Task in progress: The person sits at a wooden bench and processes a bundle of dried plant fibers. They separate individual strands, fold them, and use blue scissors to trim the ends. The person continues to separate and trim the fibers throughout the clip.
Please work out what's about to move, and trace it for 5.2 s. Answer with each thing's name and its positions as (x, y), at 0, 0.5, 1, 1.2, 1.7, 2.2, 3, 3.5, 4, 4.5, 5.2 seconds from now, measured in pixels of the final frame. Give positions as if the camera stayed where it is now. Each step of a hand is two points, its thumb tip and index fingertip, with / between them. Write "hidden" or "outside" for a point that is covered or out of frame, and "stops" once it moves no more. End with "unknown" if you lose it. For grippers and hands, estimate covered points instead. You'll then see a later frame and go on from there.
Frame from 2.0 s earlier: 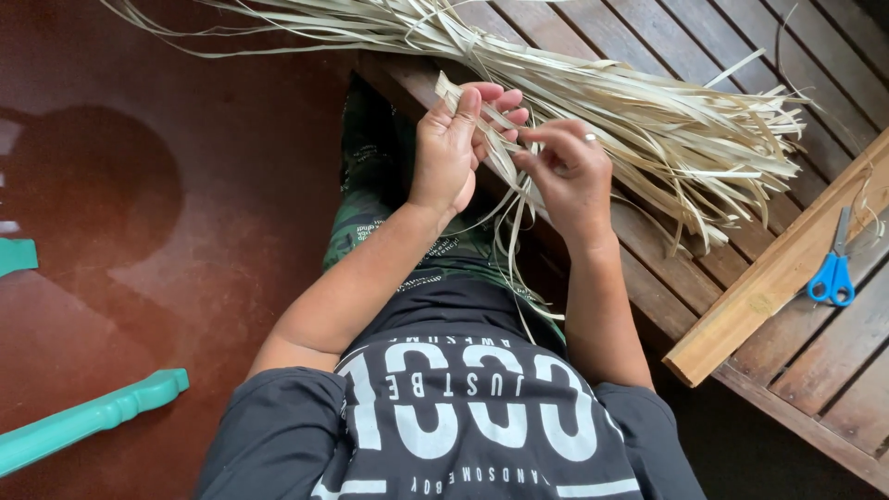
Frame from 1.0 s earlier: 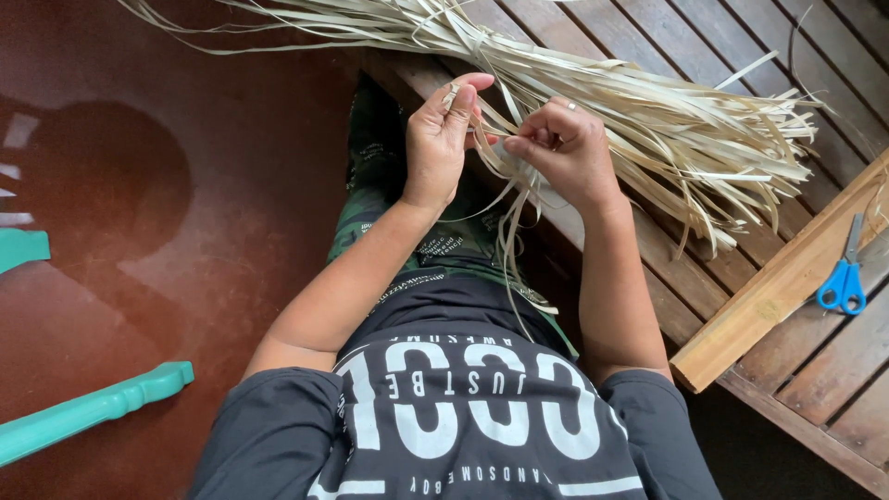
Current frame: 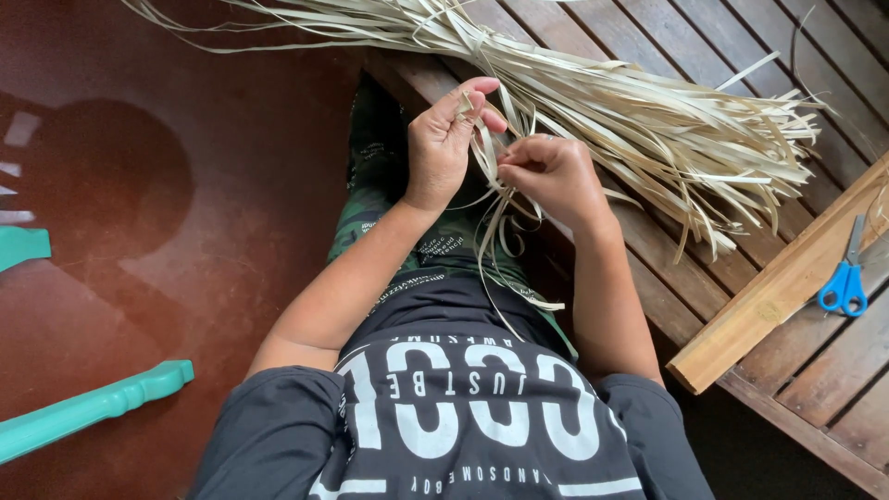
small bunch of dried fiber strands: (503, 187) (506, 187) (518, 177) (526, 174) (532, 161) (534, 161) (533, 168) (523, 172) (531, 169) (534, 167) (529, 182)
left hand: (479, 97)/(497, 86) (488, 103)/(505, 88) (473, 81)/(493, 85) (467, 74)/(487, 78) (452, 75)/(470, 78) (477, 66)/(476, 26) (545, 181)/(534, 150) (536, 157)/(534, 157) (527, 152)/(499, 152) (518, 187)/(505, 155) (536, 163)/(550, 160)
right hand: (499, 175)/(501, 172) (512, 138)/(505, 166) (513, 174)/(517, 194) (540, 197)/(543, 212) (632, 228)/(637, 251) (553, 164)/(552, 160) (546, 168)/(552, 164) (531, 174)/(536, 172) (568, 196)/(569, 192) (583, 184)/(586, 183) (578, 168)/(584, 170)

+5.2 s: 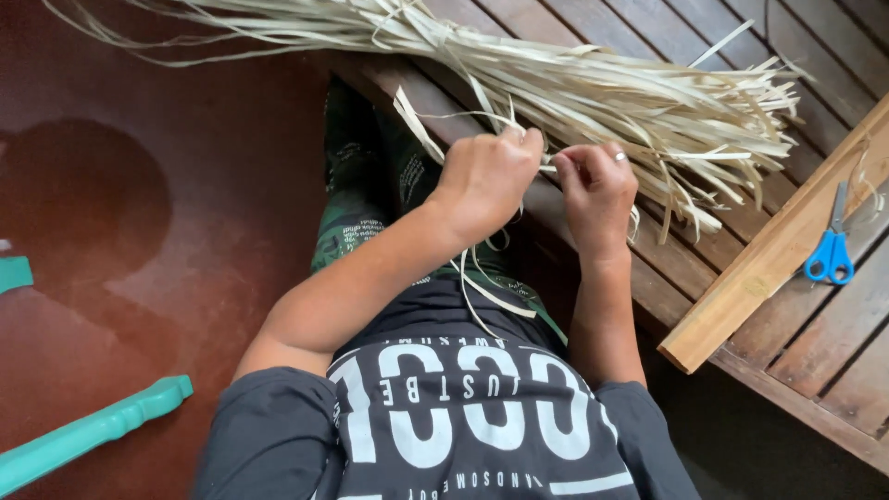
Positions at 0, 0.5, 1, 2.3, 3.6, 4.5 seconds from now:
blue-handled scissors: (832, 240) (832, 240) (832, 240) (836, 242) (545, 205) (557, 207)
small bunch of dried fiber strands: (507, 174) (517, 162) (510, 192) (512, 189) (504, 196) (501, 198)
left hand: (513, 154)/(526, 150) (554, 207)/(538, 207) (543, 146)/(552, 149) (526, 146)/(522, 150) (543, 142)/(539, 146) (535, 146)/(534, 154)
right hand: (556, 156)/(562, 157) (556, 154)/(564, 157) (531, 178)/(556, 194) (826, 282)/(840, 265) (542, 235)/(529, 200) (553, 231)/(536, 198)

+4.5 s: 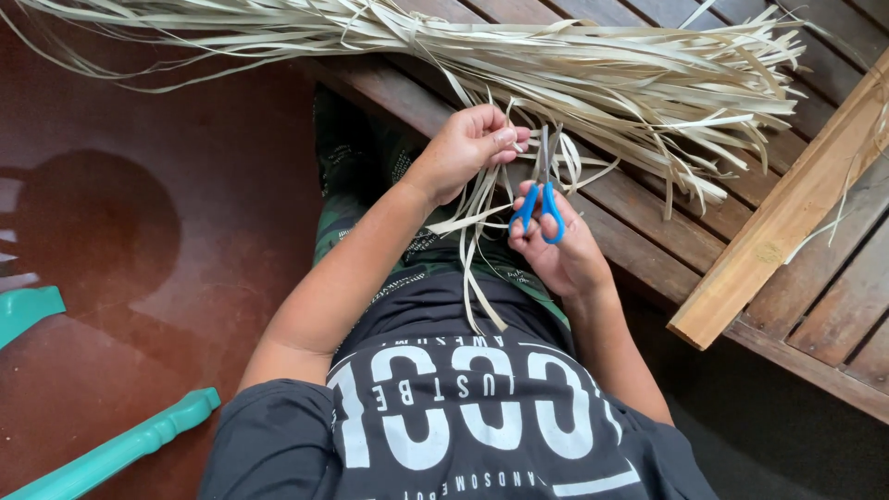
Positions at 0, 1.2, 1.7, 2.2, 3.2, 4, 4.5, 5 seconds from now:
blue-handled scissors: (542, 192) (674, 183) (674, 183) (674, 183) (674, 183) (667, 210) (662, 230) (544, 142)
small bunch of dried fiber strands: (486, 187) (496, 190) (494, 184) (497, 170) (497, 186) (497, 186) (507, 185) (505, 181)
left hand: (516, 129)/(516, 138) (503, 153)/(491, 150) (513, 126)/(514, 122) (504, 112)/(513, 103) (468, 126)/(485, 131) (478, 127)/(473, 128) (481, 127)/(490, 114) (472, 125)/(458, 123)
right hand: (541, 216)/(523, 184) (545, 151)/(534, 143) (518, 124)/(517, 120) (536, 106)/(537, 104) (637, 185)/(630, 180) (672, 245)/(675, 191) (648, 283)/(648, 212) (572, 184)/(547, 127)

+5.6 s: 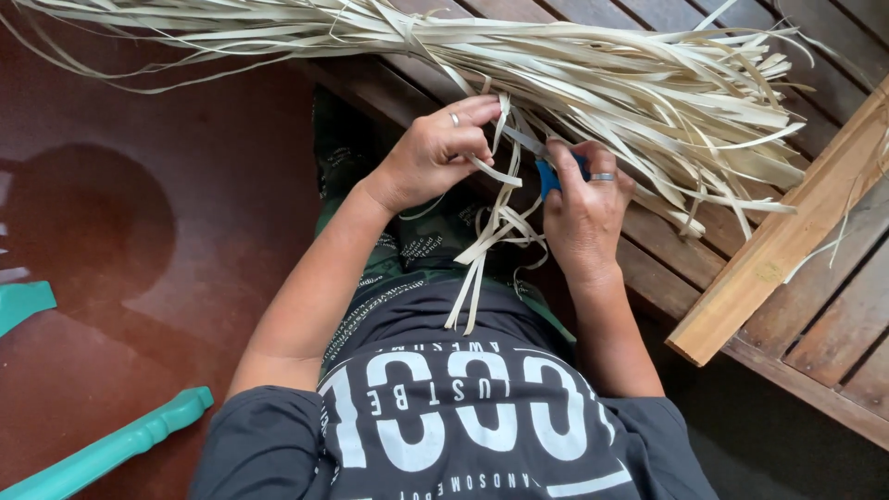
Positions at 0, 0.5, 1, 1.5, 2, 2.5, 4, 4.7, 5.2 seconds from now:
blue-handled scissors: (545, 154) (537, 157) (546, 154) (628, 177) (609, 193) stops
small bunch of dried fiber strands: (504, 194) (499, 211) (503, 225) (513, 229) (518, 219) (522, 227) (536, 216) (509, 209) (520, 201)
left hand: (484, 159)/(481, 165) (484, 164)/(487, 177) (494, 234)/(488, 248) (498, 232)/(499, 233) (505, 213)/(508, 213) (506, 231)/(509, 229) (509, 130)/(486, 106) (431, 136)/(471, 103) (464, 147)/(506, 115)
right hand: (572, 201)/(553, 145) (552, 191)/(549, 141) (558, 189)/(561, 137) (641, 223)/(656, 169) (569, 204)/(579, 191) (577, 216)/(593, 175) (595, 195)/(587, 219) (506, 124)/(508, 126) (519, 137)/(527, 136)

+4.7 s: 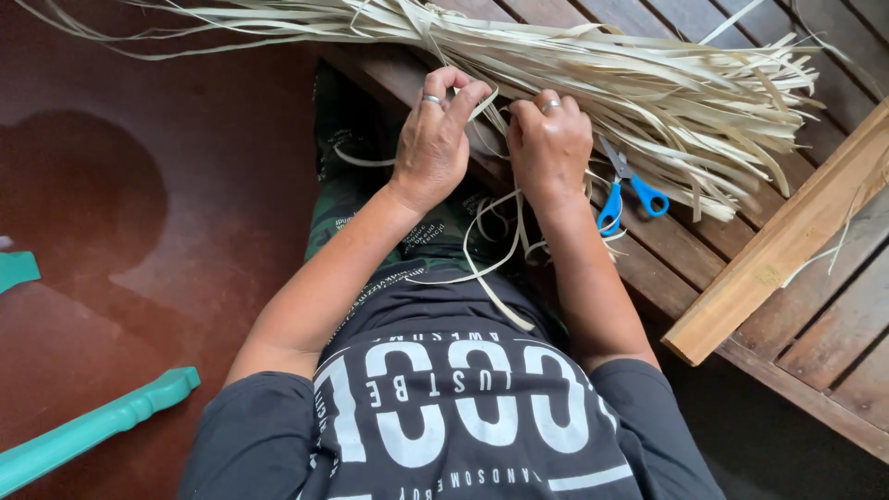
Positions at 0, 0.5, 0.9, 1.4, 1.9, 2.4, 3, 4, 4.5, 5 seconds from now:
blue-handled scissors: (625, 178) (625, 178) (625, 178) (625, 178) (625, 178) (622, 186) (622, 204) (870, 273) (505, 193) (496, 164)
small bunch of dried fiber strands: (517, 201) (529, 194) (532, 198) (516, 209) (519, 211) (518, 208) (521, 206) (515, 210) (503, 181) (489, 191)
left hand: (442, 122)/(486, 90) (475, 136)/(522, 105) (503, 155)/(518, 156) (523, 154)/(524, 153) (494, 130)/(498, 124) (474, 125)/(483, 129) (532, 96)/(482, 130) (485, 127)/(477, 141) (486, 116)/(472, 120) (481, 113)/(465, 117)
right hand: (518, 115)/(520, 118) (532, 128)/(541, 128) (549, 191)/(558, 182) (520, 226)/(513, 234) (607, 212)/(621, 201) (608, 221)/(636, 175) (633, 228)/(628, 180) (815, 268)/(869, 256) (514, 232)/(487, 194) (504, 198)/(479, 162)

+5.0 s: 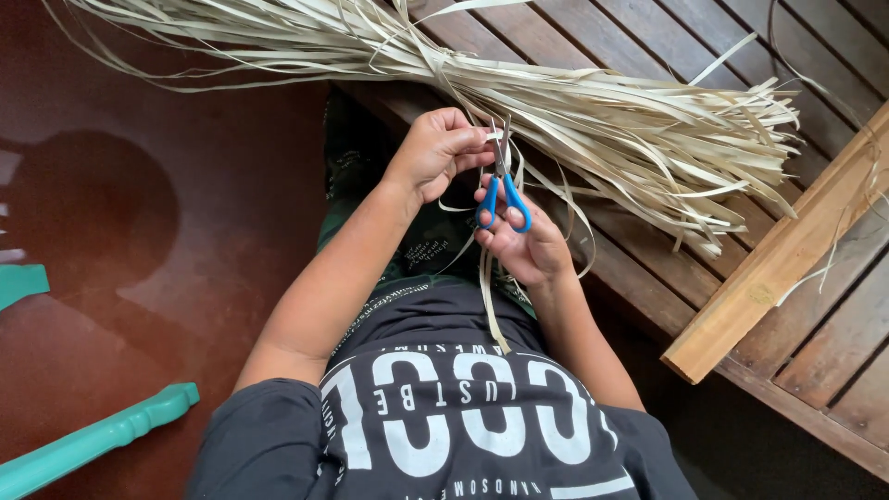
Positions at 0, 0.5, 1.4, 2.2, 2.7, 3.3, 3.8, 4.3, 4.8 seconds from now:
blue-handled scissors: (501, 181) (499, 180) (652, 213) (659, 236) stops
small bunch of dried fiber strands: (493, 208) (497, 213) (503, 281) (515, 256) (531, 252) (520, 218) (513, 197) (516, 214) (529, 231)
left hand: (486, 135)/(472, 139) (486, 141)/(473, 142) (454, 189)/(434, 181) (519, 220)/(538, 217) (552, 270)/(579, 209) (537, 218)/(545, 227) (522, 135)/(532, 135) (537, 196)/(567, 143) (581, 262)/(594, 234)
right hand: (508, 214)/(483, 181) (502, 207)/(485, 180) (589, 232)/(603, 202) (554, 326)/(551, 330) (563, 260)/(571, 236) (657, 176)/(664, 133) (514, 215)/(508, 227) (533, 194)/(541, 194) (568, 205)/(593, 176)

